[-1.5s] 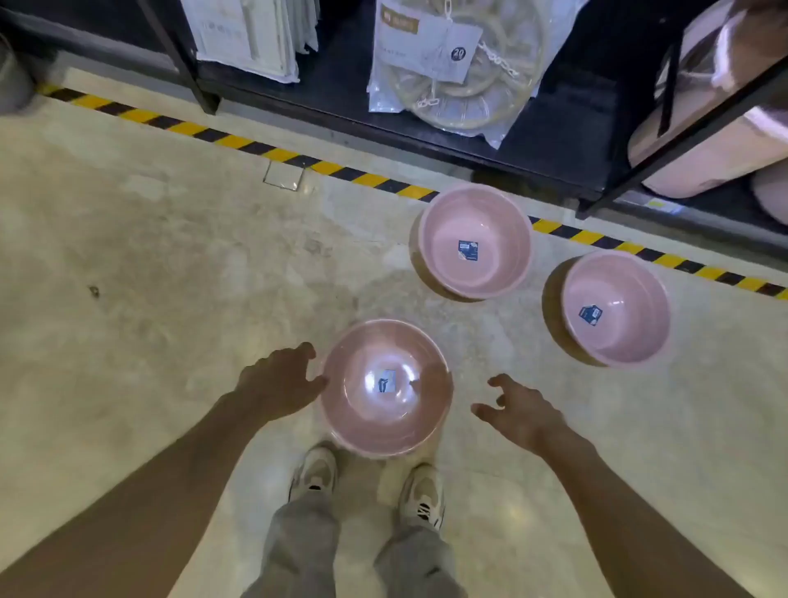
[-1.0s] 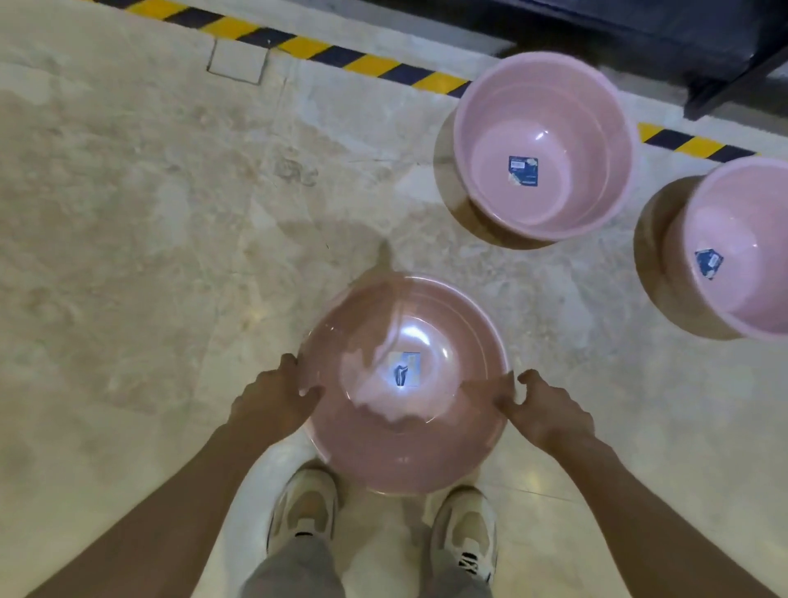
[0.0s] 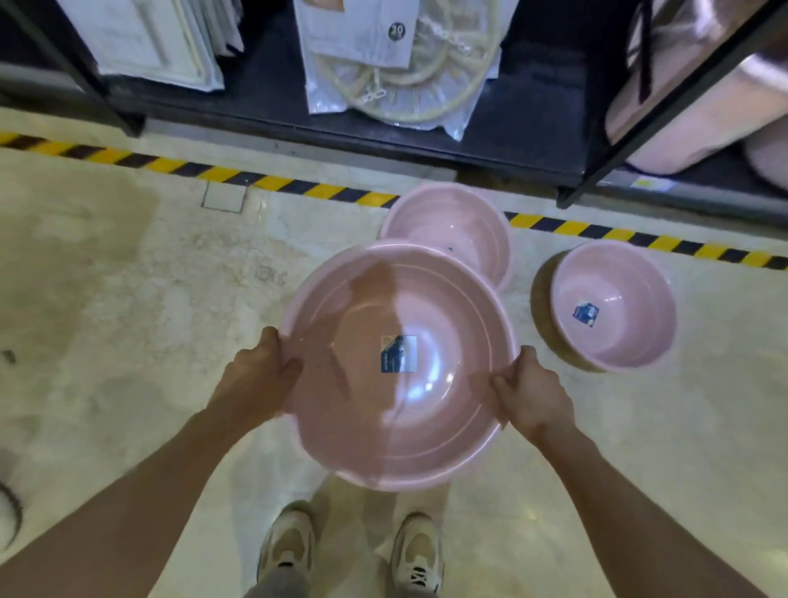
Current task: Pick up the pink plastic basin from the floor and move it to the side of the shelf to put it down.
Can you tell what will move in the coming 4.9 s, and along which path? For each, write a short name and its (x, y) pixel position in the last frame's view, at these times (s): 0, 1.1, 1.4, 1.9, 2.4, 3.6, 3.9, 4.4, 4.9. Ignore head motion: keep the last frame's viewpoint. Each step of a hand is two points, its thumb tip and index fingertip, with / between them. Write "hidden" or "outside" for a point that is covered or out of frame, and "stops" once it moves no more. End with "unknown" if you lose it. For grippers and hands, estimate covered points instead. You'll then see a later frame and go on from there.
pink plastic basin: (398, 364) (468, 230) (462, 233) (449, 248) (499, 223) (647, 301) (619, 305) (613, 309) outside
left hand: (294, 359)/(276, 360) (395, 218)/(381, 213) (396, 223)/(387, 220) (394, 242)/(382, 238) (441, 203)/(425, 199) (611, 257)/(597, 246) (581, 262)/(575, 252) (576, 264)/(567, 255) (786, 188)/(777, 175)
right hand: (497, 372)/(514, 372) (539, 243)/(553, 237) (522, 245)/(535, 241) (505, 261)/(518, 256) (568, 249)/(579, 247) (704, 357)/(718, 365) (672, 356)/(675, 361) (666, 362)/(669, 372) outside

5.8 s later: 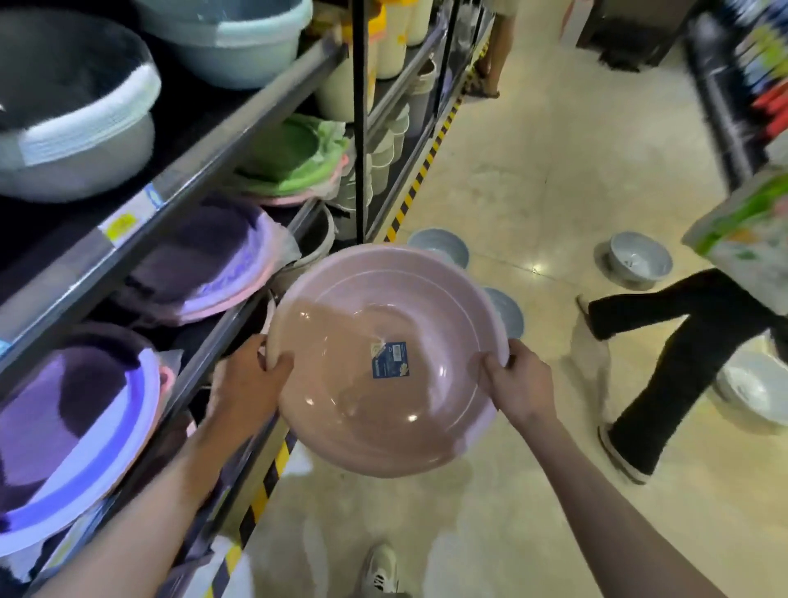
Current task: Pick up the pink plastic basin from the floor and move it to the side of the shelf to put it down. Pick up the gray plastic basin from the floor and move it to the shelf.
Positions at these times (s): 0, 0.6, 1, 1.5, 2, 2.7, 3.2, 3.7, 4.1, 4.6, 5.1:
pink plastic basin: (387, 360) (412, 257) (415, 251) (400, 292) (382, 318) (389, 313) (382, 312) stops
gray plastic basin: (508, 313) (508, 313) (508, 313) (508, 313) (508, 313) (508, 313) (508, 313) (508, 313) (508, 313) (489, 322) (492, 296)
left hand: (290, 356)/(277, 363) (344, 236)/(340, 237) (362, 241)/(357, 240) (358, 292)/(353, 287) (348, 318)/(340, 315) (357, 311)/(350, 309) (359, 306)/(354, 302) (449, 282)/(444, 281) (470, 297)/(457, 297) (462, 310)/(453, 306) (460, 287)/(448, 286)
right hand: (489, 353)/(490, 359) (485, 253)/(487, 265) (472, 239)/(474, 252) (441, 284)/(443, 284) (416, 307)/(421, 311) (421, 309)/(426, 312) (428, 310)/(435, 310) (501, 302)/(509, 304) (541, 324)/(550, 327) (515, 333)/(524, 339) (524, 299)/(531, 303)

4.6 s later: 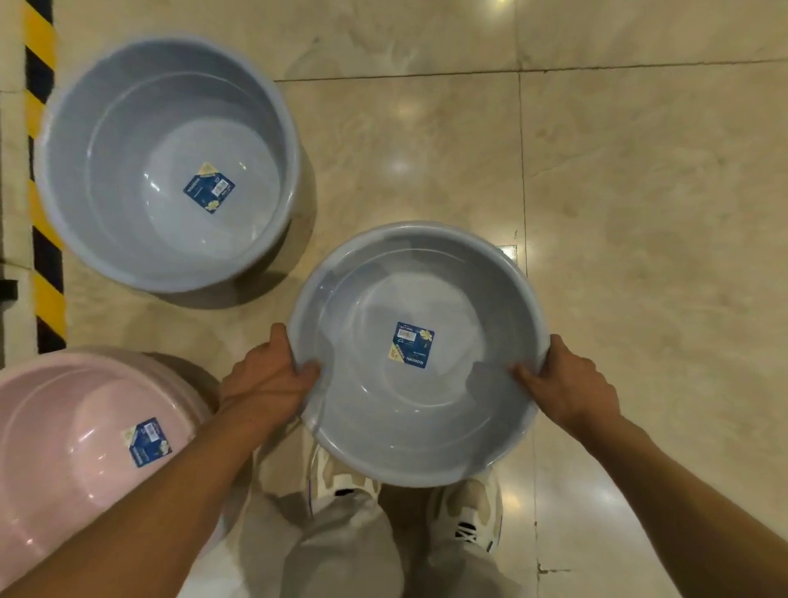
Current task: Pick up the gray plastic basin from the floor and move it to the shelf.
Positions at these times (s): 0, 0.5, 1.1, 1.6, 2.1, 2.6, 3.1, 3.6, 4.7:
gray plastic basin: (419, 354) (388, 326) (53, 132) (170, 169) (134, 86) hidden hidden hidden outside
left hand: (324, 356)/(293, 349) (249, 341)/(218, 336) outside (88, 225)/(55, 219) (17, 153)/(1, 151) unknown
right hand: (509, 361)/(537, 352) (523, 301)/(554, 287) (214, 31)/(267, 35) (265, 110)/(285, 96) (267, 12)/outside unknown

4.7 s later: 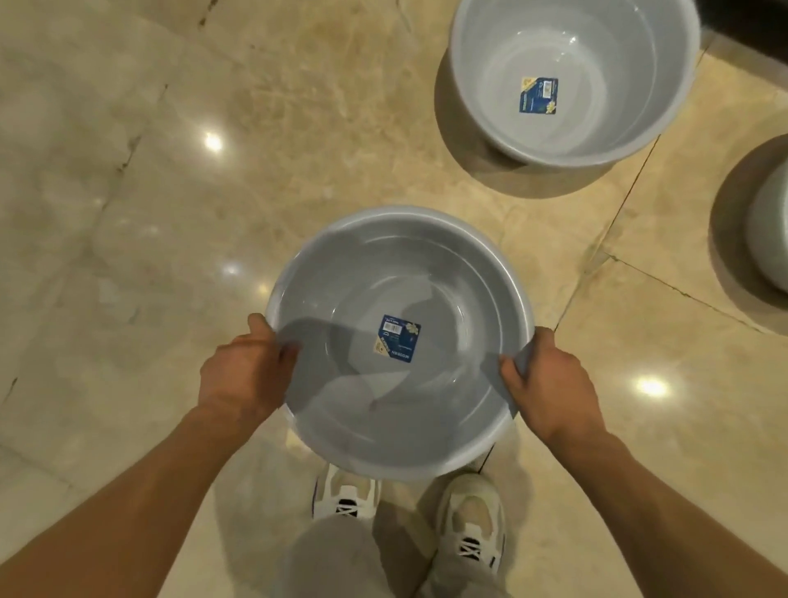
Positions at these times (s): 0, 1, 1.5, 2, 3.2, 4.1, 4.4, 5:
gray plastic basin: (400, 343) (467, 251) outside (611, 22) outside outside outside outside
left hand: (288, 335)/(259, 344) (316, 234)/(279, 225) outside outside outside outside outside outside
right hand: (502, 355)/(528, 356) (646, 267)/(679, 264) outside (753, 53)/(760, 67) outside outside outside outside

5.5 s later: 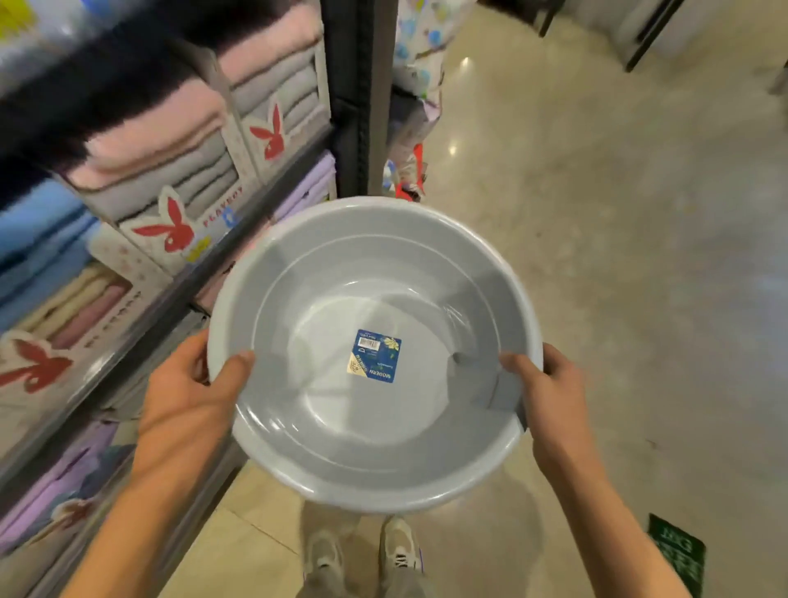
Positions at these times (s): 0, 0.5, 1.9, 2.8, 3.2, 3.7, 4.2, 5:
gray plastic basin: (374, 354) outside hidden outside outside outside outside outside
right hand: (505, 361)/(500, 358) outside unknown

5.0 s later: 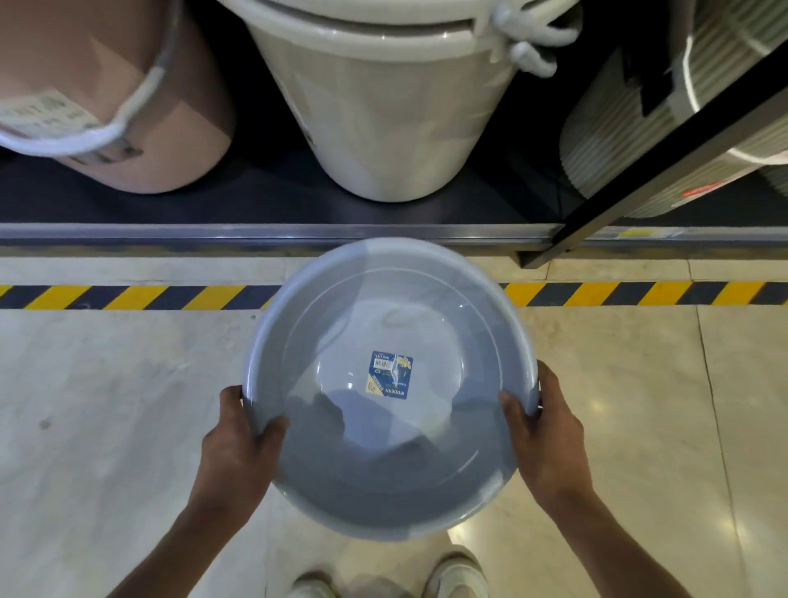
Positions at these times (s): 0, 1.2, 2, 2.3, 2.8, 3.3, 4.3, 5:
gray plastic basin: (390, 388) (405, 393) (392, 390) (363, 419) hidden hidden hidden hidden
left hand: (279, 415)/(255, 404) (317, 421)/(293, 408) (287, 438)/(272, 413) (172, 499)/(163, 476) unknown
right hand: (507, 395)/(519, 364) (497, 410)/(517, 395) (504, 419)/(506, 417) (544, 447)/(543, 438) unknown

